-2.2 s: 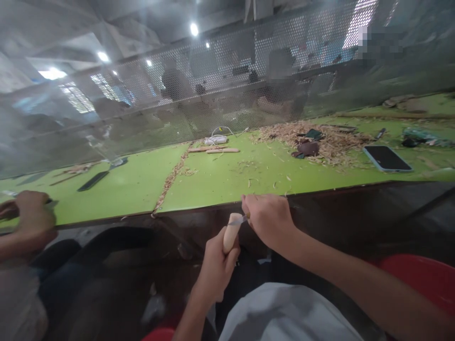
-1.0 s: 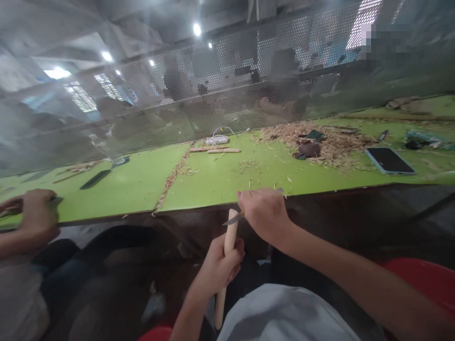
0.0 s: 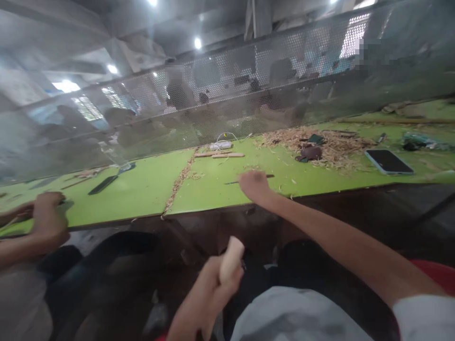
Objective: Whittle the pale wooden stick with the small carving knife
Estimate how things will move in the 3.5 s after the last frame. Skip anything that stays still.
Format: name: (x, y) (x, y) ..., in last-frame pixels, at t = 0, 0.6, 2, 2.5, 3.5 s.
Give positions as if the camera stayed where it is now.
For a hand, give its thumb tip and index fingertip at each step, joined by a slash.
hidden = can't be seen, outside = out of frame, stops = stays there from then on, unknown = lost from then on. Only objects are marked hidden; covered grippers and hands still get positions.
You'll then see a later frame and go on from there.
pale wooden stick: (226, 269) (229, 244) hidden (233, 247) (226, 252)
small carving knife: (234, 217) (243, 222) (254, 191) (243, 223) (234, 217)
left hand: (237, 264)/(222, 272) (242, 243)/(237, 250) unknown

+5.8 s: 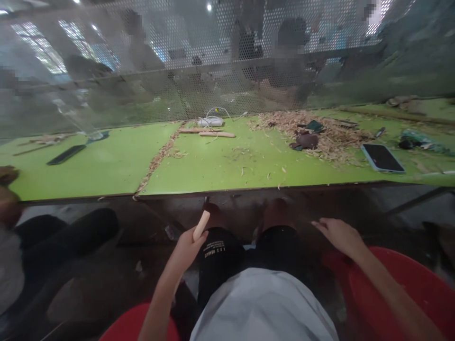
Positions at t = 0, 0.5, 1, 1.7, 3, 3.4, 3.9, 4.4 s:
pale wooden stick: (198, 230) (216, 234) (220, 237) (225, 239) (217, 230) (243, 258) (215, 224) (216, 225)
small carving knife: (320, 224) (303, 222) (254, 230) (249, 217) (228, 191) (250, 148) (231, 200) (230, 199)
left hand: (209, 232)/(203, 240) (223, 234)/(218, 240) (225, 238)/(219, 245) (231, 243)/(226, 254) (225, 222)/(222, 237) (228, 239)/(222, 251) (222, 228)/(219, 241) (221, 227)/(219, 239)
right hand: (317, 224)/(321, 231) (294, 221)/(290, 224) (240, 230)/(230, 231) (240, 199)/(248, 214) (230, 172)/(235, 181) (251, 151)/(254, 158) (228, 185)/(239, 196) (227, 185)/(238, 197)

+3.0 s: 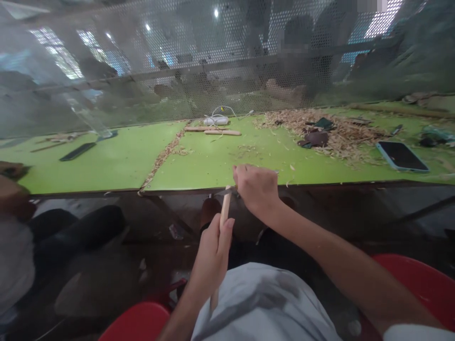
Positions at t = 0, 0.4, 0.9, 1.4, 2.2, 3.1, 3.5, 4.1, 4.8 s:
pale wooden stick: (223, 227) (251, 258) (221, 220) (221, 221) (200, 231) (220, 226) (220, 225) (206, 228) (212, 232)
small carving knife: (235, 187) (257, 143) (237, 195) (236, 195) (259, 158) (236, 208) (231, 208) (214, 201) (239, 185)
left hand: (232, 219)/(228, 234) (234, 236)/(228, 249) (228, 225)/(225, 239) (227, 224)/(225, 237) (211, 233)/(209, 245) (226, 230)/(221, 239) (227, 230)/(223, 240) (213, 225)/(214, 234) (214, 235)/(215, 248)
right hand: (236, 167)/(242, 177) (259, 146)/(262, 154) (235, 180)/(246, 192) (234, 179)/(245, 193) (264, 151)/(262, 158) (233, 192)/(242, 203) (227, 185)/(238, 197) (207, 180)/(218, 188) (236, 180)/(242, 189)

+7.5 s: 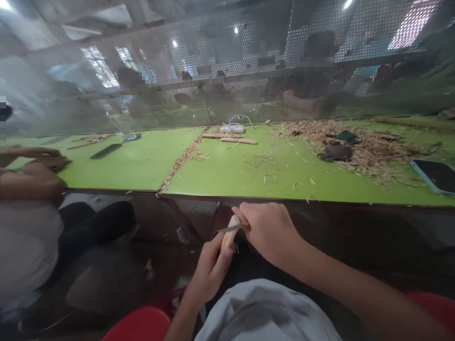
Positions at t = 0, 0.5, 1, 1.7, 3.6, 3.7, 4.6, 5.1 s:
pale wooden stick: (228, 238) (232, 238) (231, 237) (231, 238) (203, 245) (210, 241) (224, 239) (204, 251)
small carving knife: (240, 226) (245, 226) (244, 234) (245, 233) (234, 207) (231, 225) (236, 234) (220, 220)
left hand: (230, 244)/(231, 257) (234, 245)/(236, 254) (233, 243)/(233, 257) (230, 244)/(229, 259) (201, 241)/(208, 261) (207, 244)/(212, 263) (226, 246)/(224, 266) unknown
right hand: (236, 210)/(247, 224) (241, 208)/(251, 222) (238, 214)/(251, 229) (242, 211)/(252, 225) (237, 197)/(239, 207) (226, 208)/(234, 219) (236, 208)/(241, 221) (228, 193)/(230, 204)

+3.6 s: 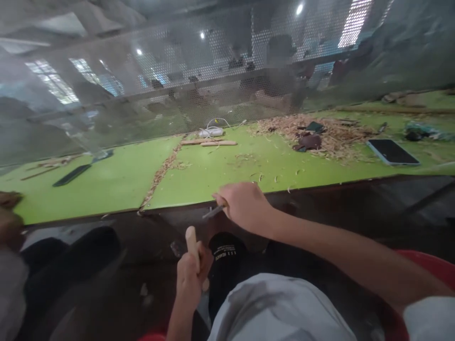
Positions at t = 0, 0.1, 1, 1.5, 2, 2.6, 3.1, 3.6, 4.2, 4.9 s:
pale wooden stick: (193, 252) (199, 246) (213, 242) (194, 259) (168, 281) (208, 237) (210, 239) (214, 241) (220, 244) (209, 240)
small carving knife: (219, 208) (217, 226) (223, 234) (206, 223) (240, 163) (219, 228) (220, 228) (235, 193) (236, 235) (224, 227)
left hand: (190, 249)/(201, 267) (196, 251)/(205, 268) (215, 248)/(217, 269) unknown
right hand: (220, 198)/(223, 207) (210, 210)/(220, 219) (220, 209)/(227, 220) (210, 195)/(214, 205) (247, 168)/(241, 171) (219, 208)/(226, 219) (217, 207)/(227, 219) (234, 188)/(237, 197) (232, 218)/(241, 229) (222, 200)/(229, 213)

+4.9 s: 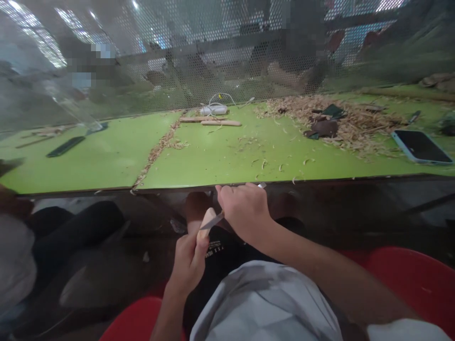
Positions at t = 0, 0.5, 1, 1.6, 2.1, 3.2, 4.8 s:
pale wooden stick: (204, 227) (204, 234) (209, 229) (207, 232) (218, 252) (215, 237) (203, 236)
small carving knife: (220, 217) (231, 170) (226, 220) (222, 222) (245, 170) (230, 234) (240, 179)
left hand: (206, 233)/(204, 250) (207, 237)/(206, 250) (210, 234)/(209, 242) (208, 237)/(206, 251) (211, 251)/(208, 264) (217, 243)/(211, 257) (207, 240)/(208, 251)
right hand: (220, 188)/(227, 202) (240, 169)/(236, 173) (227, 203)/(235, 214) (224, 191)/(232, 208) (249, 173)/(247, 177) (228, 211)/(239, 226) (248, 180)/(244, 185)

